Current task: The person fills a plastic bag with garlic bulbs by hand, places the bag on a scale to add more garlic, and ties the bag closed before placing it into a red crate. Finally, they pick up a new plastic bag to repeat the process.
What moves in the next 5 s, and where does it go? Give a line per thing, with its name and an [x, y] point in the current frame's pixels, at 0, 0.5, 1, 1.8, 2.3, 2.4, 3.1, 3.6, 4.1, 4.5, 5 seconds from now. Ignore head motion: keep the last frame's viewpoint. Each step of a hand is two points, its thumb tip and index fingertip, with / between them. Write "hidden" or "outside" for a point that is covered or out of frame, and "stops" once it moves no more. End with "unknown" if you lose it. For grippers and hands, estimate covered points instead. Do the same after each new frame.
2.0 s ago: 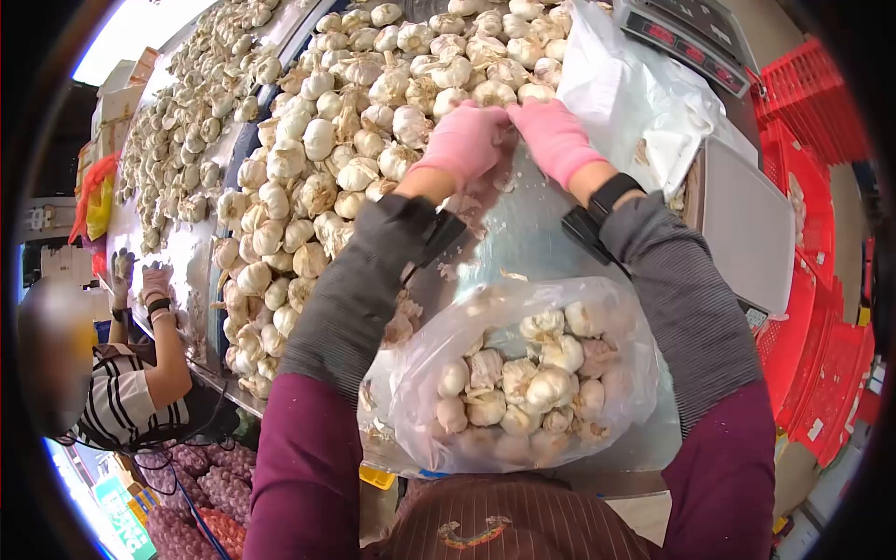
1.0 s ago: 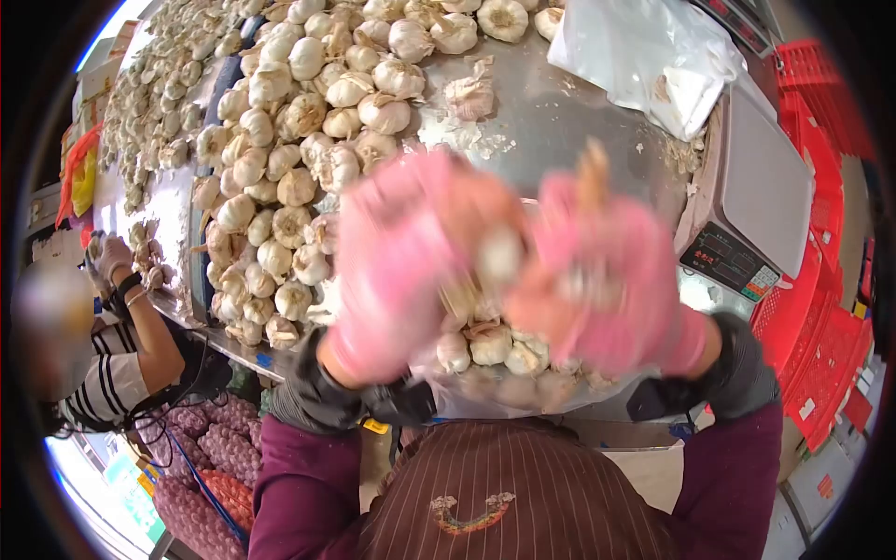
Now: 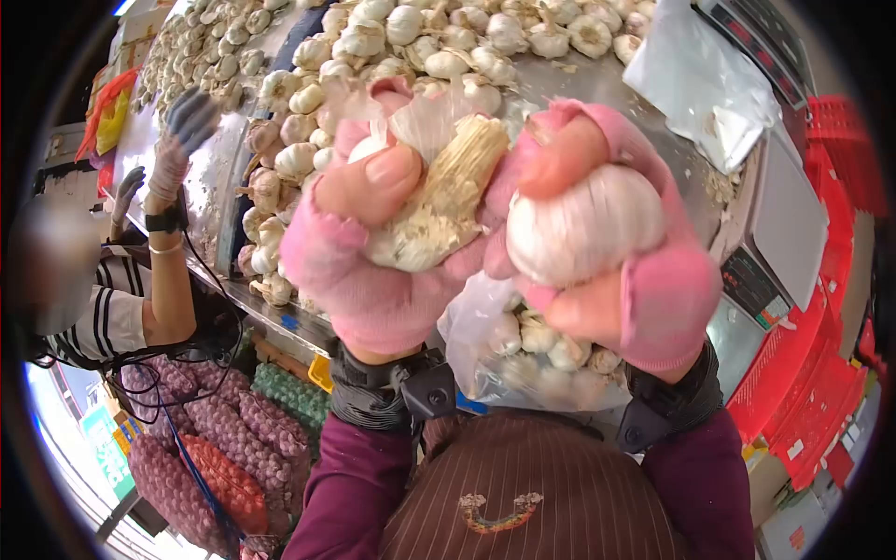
garlic bulb: hidden hidden hidden hidden [540, 228] [564, 313] hidden hidden hidden hidden hidden
garlic bulb: hidden hidden hidden hidden [551, 382] [627, 407] hidden hidden hidden hidden hidden
garlic bulb: hidden hidden hidden hidden hidden hidden [458, 79] [575, 332] hidden hidden hidden
garlic bulb: hidden hidden hidden hidden hidden hidden [495, 69] [645, 348] hidden hidden hidden
garlic bulb: hidden hidden hidden hidden hidden hidden hidden hidden [427, 98] [534, 171] [628, 323]
left hand: [323, 175]/[421, 96] [477, 229]/[477, 209] [270, 245]/[282, 211] [463, 139]/[453, 112] [537, 237]/[554, 219] [596, 325]/[605, 293] [468, 59]/[463, 42] [602, 319]/[605, 293] [414, 156]/[413, 137] [479, 200]/[496, 153] [539, 303]/[551, 260]
right hand: [581, 282]/[540, 152] [618, 325]/[613, 289] [394, 271]/[377, 239] [490, 122]/[472, 100] [528, 392]/[503, 357] [585, 418]/[584, 380] [492, 80]/[489, 62] [625, 339]/[630, 325] [458, 124]/[434, 92] [495, 120]/[491, 133] [617, 319]/[617, 285]

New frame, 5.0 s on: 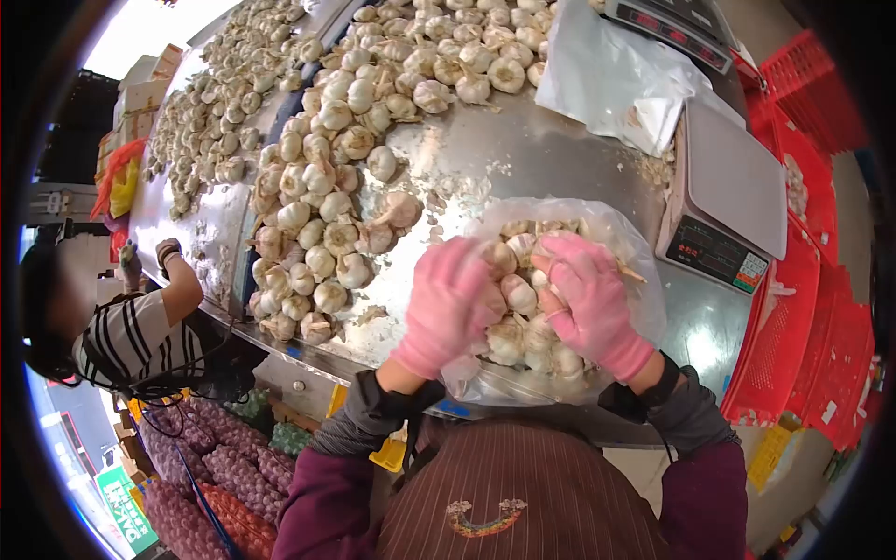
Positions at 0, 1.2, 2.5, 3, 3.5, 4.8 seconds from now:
clear plastic bag of garlic: [535, 301] [554, 309] [809, 195] [745, 168] [761, 187] [702, 286]
left hand: [479, 292]/[479, 254] [459, 395]/[468, 366] [800, 212]/[795, 212] [779, 177]/[781, 158] [777, 186]/[762, 146] [559, 253]/[540, 252]
right hand: [539, 287]/[529, 256] [634, 317]/[645, 296] unknown

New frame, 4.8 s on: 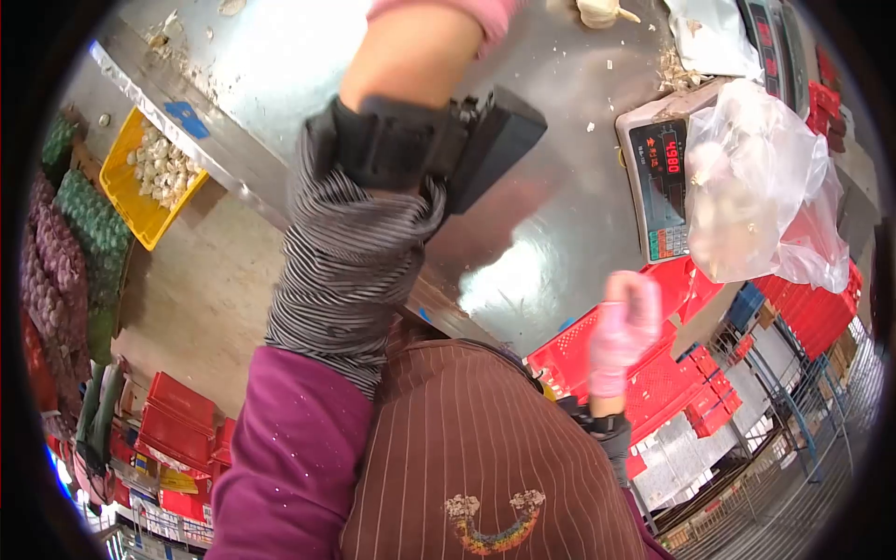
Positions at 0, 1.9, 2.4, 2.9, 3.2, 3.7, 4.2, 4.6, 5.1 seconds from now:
clear plastic bag of garlic: [756, 189] [796, 199] [728, 52] [615, 165] [633, 175] [582, 139] [604, 9] hidden outside
right hand: [611, 281]/[616, 280] [739, 355]/[725, 348] [828, 370]/[823, 334] [654, 293]/[647, 272] [681, 281]/[663, 254] [682, 274]/[657, 243] unknown

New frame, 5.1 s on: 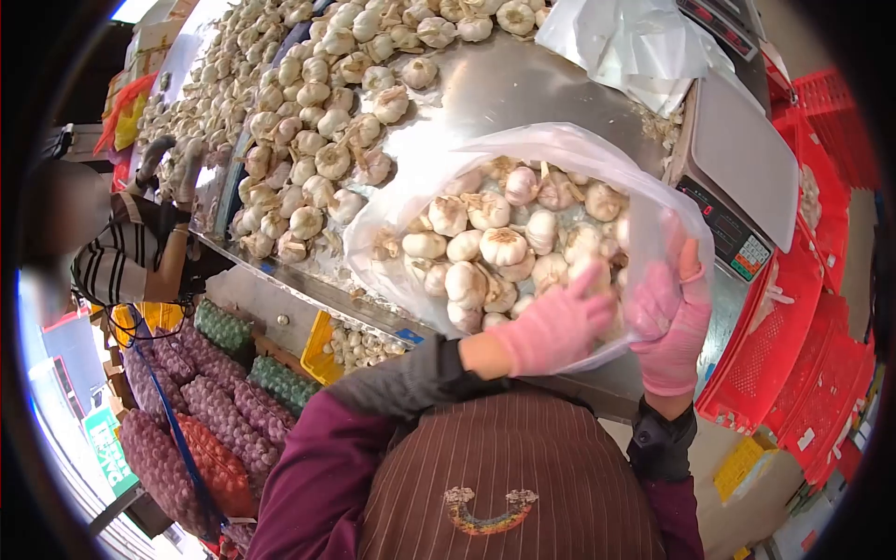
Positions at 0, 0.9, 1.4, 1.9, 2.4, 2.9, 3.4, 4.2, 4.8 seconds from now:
clear plastic bag of garlic: [511, 238] [527, 245] [671, 273] [622, 225] [592, 242] [647, 230] [534, 200] [584, 205] [625, 252]
left hand: [581, 330]/[602, 302] [413, 212]/[407, 200] [692, 254]/[643, 157] [654, 310]/[677, 277] [500, 199]/[502, 170] [464, 184]/[461, 163] [375, 216]/[376, 193] [615, 307]/[636, 285] [519, 315]/[490, 253]
right hand: [702, 239]/[662, 209] [675, 217]/[635, 208] [722, 291]/[706, 271] [709, 273]/[694, 259] [722, 258]/[696, 249] [765, 261]/[736, 239] [742, 215]/[705, 164] [727, 253]/[694, 226] [723, 300]/[684, 269]

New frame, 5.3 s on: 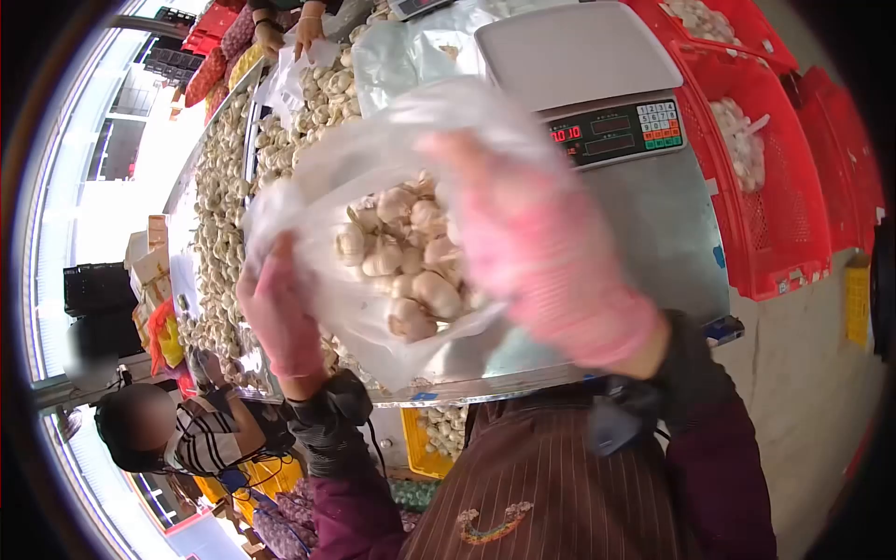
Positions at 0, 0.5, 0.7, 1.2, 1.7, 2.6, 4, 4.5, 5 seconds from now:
clear plastic bag of garlic: [399, 238] [498, 264] [516, 244] [503, 258] [391, 243] [442, 261] [530, 246] [514, 273] [513, 262]
left hand: [291, 250]/[304, 229] [316, 275]/[299, 251] [606, 298]/[608, 262] [482, 222]/[458, 192] [327, 289]/[320, 266] [495, 244]/[486, 201] [587, 283]/[594, 236] [434, 245]/[428, 230] [343, 243]/[335, 236]
right hand: [490, 170]/[470, 165] [636, 238]/[626, 217] [633, 233]/[620, 220] [633, 215]/[618, 211] [437, 157]/[360, 191] [535, 200]/[506, 200] [617, 246]/[601, 247] [634, 246]/[617, 244] [656, 235]/[635, 230]

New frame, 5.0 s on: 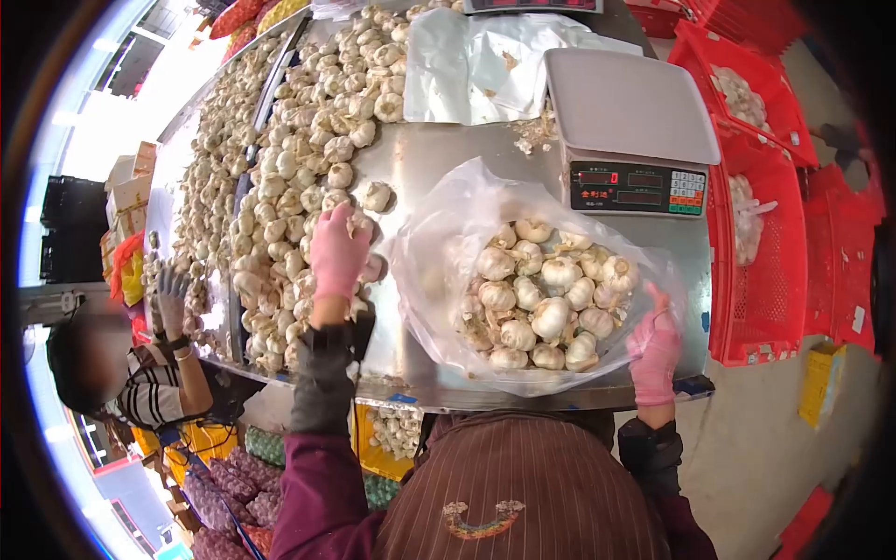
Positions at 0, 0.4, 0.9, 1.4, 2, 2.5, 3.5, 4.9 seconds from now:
clear plastic bag of garlic: [529, 287] [542, 285] [487, 281] [458, 265] [493, 269] [548, 262] [513, 246] [545, 268]
garlic bulb: [357, 227] [458, 265] hidden hidden hidden hidden hidden hidden
left hand: [358, 225]/[351, 215] [483, 295]/[460, 216] [316, 317]/[307, 274] [411, 330]/[411, 285] [404, 261]/[353, 235] [308, 219]/[325, 192] [330, 232]/[345, 216] [421, 274]/[389, 262]
right hand: [669, 295]/[648, 285] [668, 296]/[649, 287] [679, 256]/[629, 245] [626, 221]/[589, 201] [659, 243]/[627, 227] [726, 221]/[657, 187] [640, 180]/[602, 202] [679, 266]/[654, 265]

